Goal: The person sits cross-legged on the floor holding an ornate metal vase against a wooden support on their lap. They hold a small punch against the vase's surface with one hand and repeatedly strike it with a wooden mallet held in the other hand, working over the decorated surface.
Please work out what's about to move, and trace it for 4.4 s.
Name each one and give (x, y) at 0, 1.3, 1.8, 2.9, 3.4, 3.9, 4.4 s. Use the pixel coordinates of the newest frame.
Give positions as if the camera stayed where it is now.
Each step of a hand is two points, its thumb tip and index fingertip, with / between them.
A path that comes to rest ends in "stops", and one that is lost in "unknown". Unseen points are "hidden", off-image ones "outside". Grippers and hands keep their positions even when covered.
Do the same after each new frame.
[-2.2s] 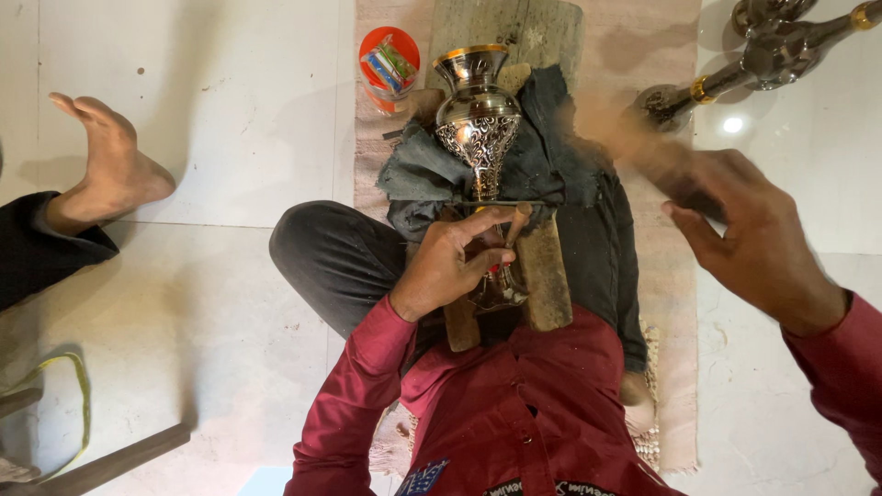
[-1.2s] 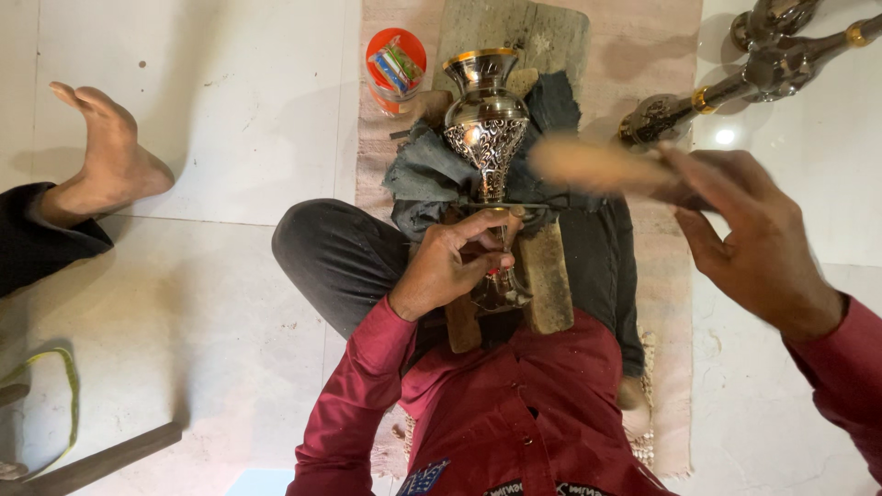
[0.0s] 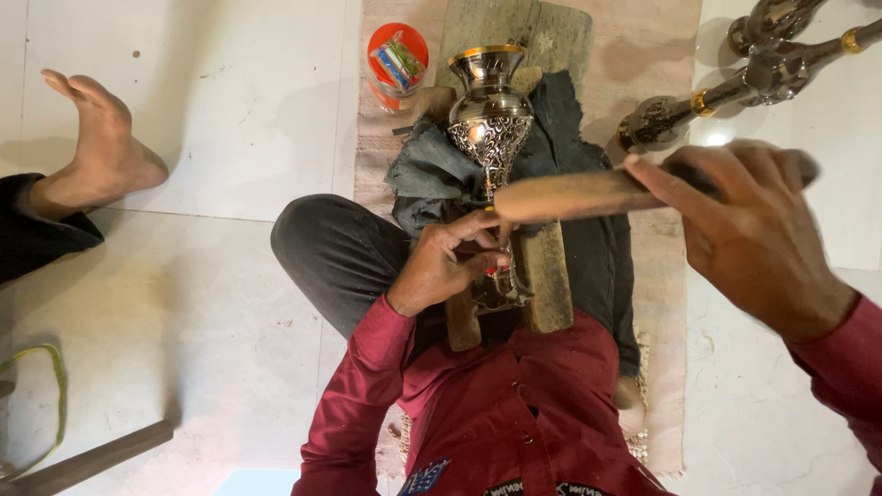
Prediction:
wooden mallet: (656, 185) (644, 181) (599, 173) (502, 18) (562, 107) (557, 78) (476, 99)
small metal punch: (503, 240) (496, 242) (402, 212) (430, 227) (441, 221) (447, 226) (449, 219)
left hand: (501, 258)/(508, 216) (494, 261)/(503, 221) (429, 220)/(394, 194) (457, 227)/(415, 210) (470, 225)/(436, 197) stops
right hand: (679, 202)/(636, 168) (673, 195)/(631, 155) (631, 206)/(621, 151) (457, 50)/(491, 20) (590, 140)/(559, 77) (572, 121)/(483, 107) (517, 132)/(435, 82)

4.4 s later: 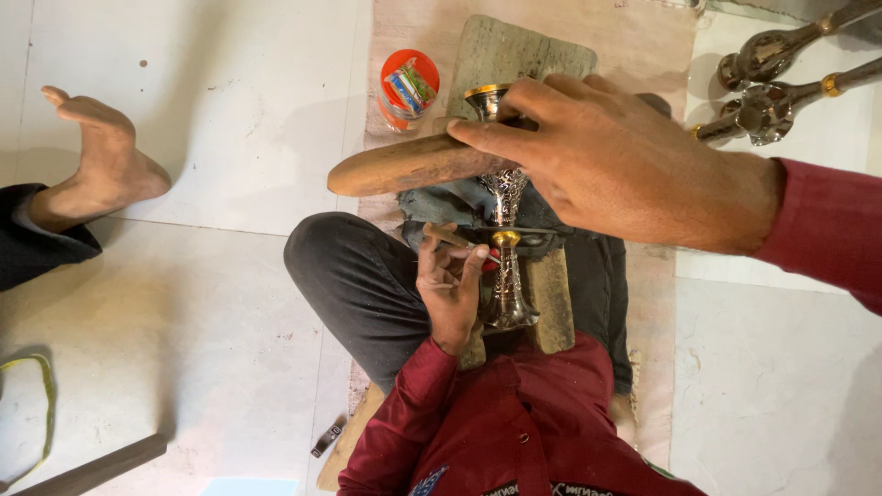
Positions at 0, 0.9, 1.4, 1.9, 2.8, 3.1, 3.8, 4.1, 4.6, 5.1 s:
wooden mallet: (499, 146) (613, 145) (567, 146) (615, 152) (592, 156) (587, 152) (637, 168) (653, 189) (600, 225) (651, 235)
small metal punch: (458, 242) (469, 247) (474, 243) (475, 241) (477, 236) (481, 235) (485, 236) (495, 238) (550, 234) (557, 233)
left hand: (481, 251)/(447, 223) (494, 253)/(473, 237) (494, 251)/(471, 225) (496, 251)/(472, 218) (496, 255)/(473, 214) (498, 255)/(473, 210) (499, 252)/(488, 214) (498, 250)/(493, 224) (532, 257)/(551, 216) (541, 252)/(563, 210)
right hand: (535, 176)/(462, 131) (622, 169)/(548, 145) (627, 175)/(558, 132) (641, 180)/(558, 154) (640, 182)/(563, 138) (631, 182)/(569, 132) (653, 192)/(590, 162) (667, 215)/(625, 177) (610, 264)/(616, 213) (664, 267)/(671, 216)

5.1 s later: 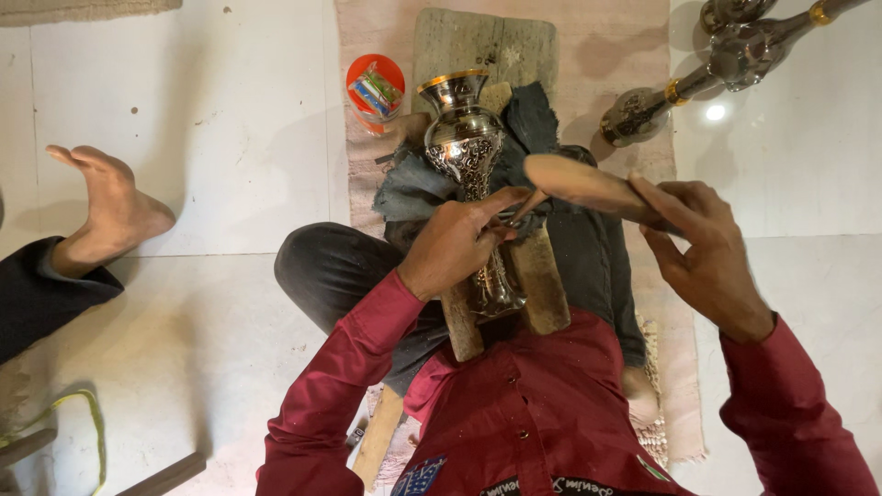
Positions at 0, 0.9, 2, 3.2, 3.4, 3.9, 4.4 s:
wooden mallet: (623, 200) (666, 190) (632, 217) (618, 203) (622, 204) (646, 199) (621, 212)
left hand: (513, 232)/(527, 187) (499, 231)/(537, 196) (502, 231)/(544, 197) (513, 243)/(523, 201) (511, 243)/(529, 202) stops
right hand: (642, 231)/(638, 177) (654, 241)/(662, 192) (649, 254)/(647, 208) (639, 235)/(628, 183) (643, 236)/(636, 184) (646, 237)/(649, 184) (642, 239)/(652, 193)

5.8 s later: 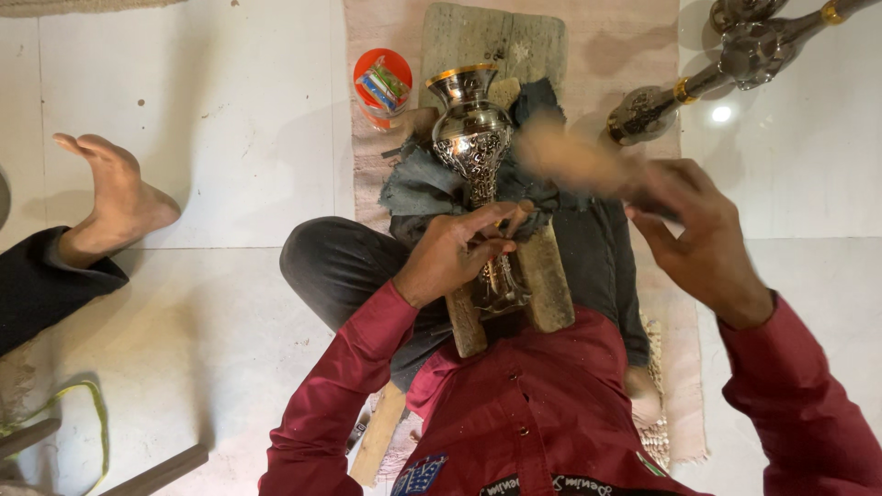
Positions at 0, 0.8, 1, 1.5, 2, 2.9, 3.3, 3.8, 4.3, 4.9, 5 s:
wooden mallet: (620, 179) (645, 170) (642, 174) (610, 196) (620, 199) (585, 212) (577, 196) (580, 182) (589, 177) (607, 172) (622, 184)
small metal punch: (514, 223) (522, 224) (523, 225) (519, 227) (520, 229) (494, 234) stops
left hand: (505, 248)/(515, 203) (498, 247)/(528, 207) (502, 245)/(528, 209) (501, 249)/(534, 208) (505, 247)/(529, 213) (494, 253)/(496, 220) (496, 258)/(498, 223) stops
right hand: (629, 212)/(634, 155) (630, 216)/(629, 165) (635, 222)/(630, 166) (631, 218)/(637, 186) (645, 221)/(642, 183) (602, 237)/(580, 191) (612, 219)/(581, 181) (632, 214)/(592, 161) (638, 212)/(606, 156) (639, 213)/(606, 166) (647, 208)/(604, 174)

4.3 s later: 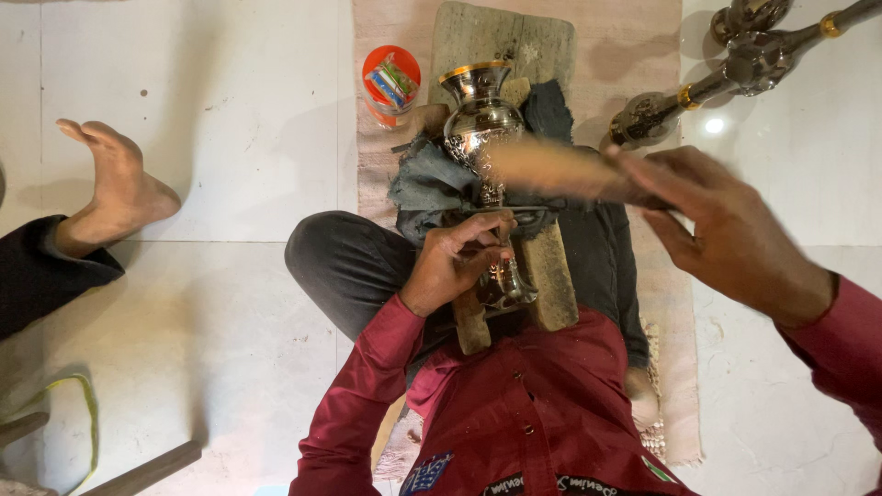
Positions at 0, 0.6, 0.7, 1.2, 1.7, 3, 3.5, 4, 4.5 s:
wooden mallet: (599, 175) (617, 171) (632, 183) (614, 179) (621, 180) (589, 141) (597, 169) (622, 166) (616, 155)
right hand: (647, 211)/(618, 154) (648, 212)/(617, 165) (656, 208)/(614, 173) (649, 208)/(624, 163) (652, 209)/(635, 153) (626, 183)/(595, 126) (639, 191)/(603, 135) (655, 182)/(611, 139) (652, 188)/(615, 140)

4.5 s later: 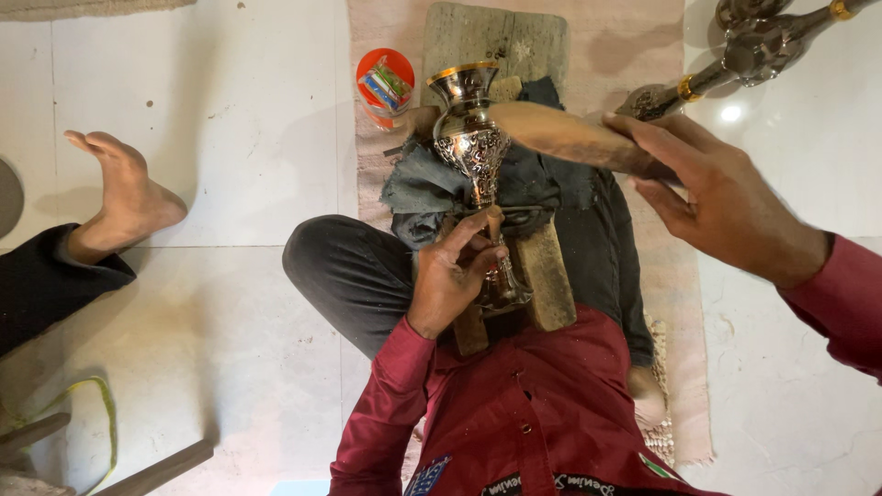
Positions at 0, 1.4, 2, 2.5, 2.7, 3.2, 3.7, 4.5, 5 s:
wooden mallet: (606, 147) (589, 181) (561, 196) (588, 216) (511, 323) (499, 331) (568, 218) (611, 186) (621, 171)
small metal punch: (493, 230) (436, 221) (446, 208) (457, 204) (436, 233) (418, 235) (447, 217) (525, 223) (526, 222)
left hand: (499, 252)/(493, 212) (459, 219)/(449, 210) (467, 223)/(445, 183) (477, 212)/(461, 186) (462, 237)/(434, 218) (440, 233)/(404, 221) (474, 236)/(452, 199) (520, 252)/(519, 208) (519, 253)/(522, 213)
right hand: (645, 181)/(605, 133) (627, 213)/(600, 165) (590, 225)/(580, 176) (564, 250)/(566, 220) (536, 323)/(534, 291) (522, 310)/(520, 301) (572, 259)/(595, 238) (645, 206)/(603, 165) (655, 208)/(632, 151)

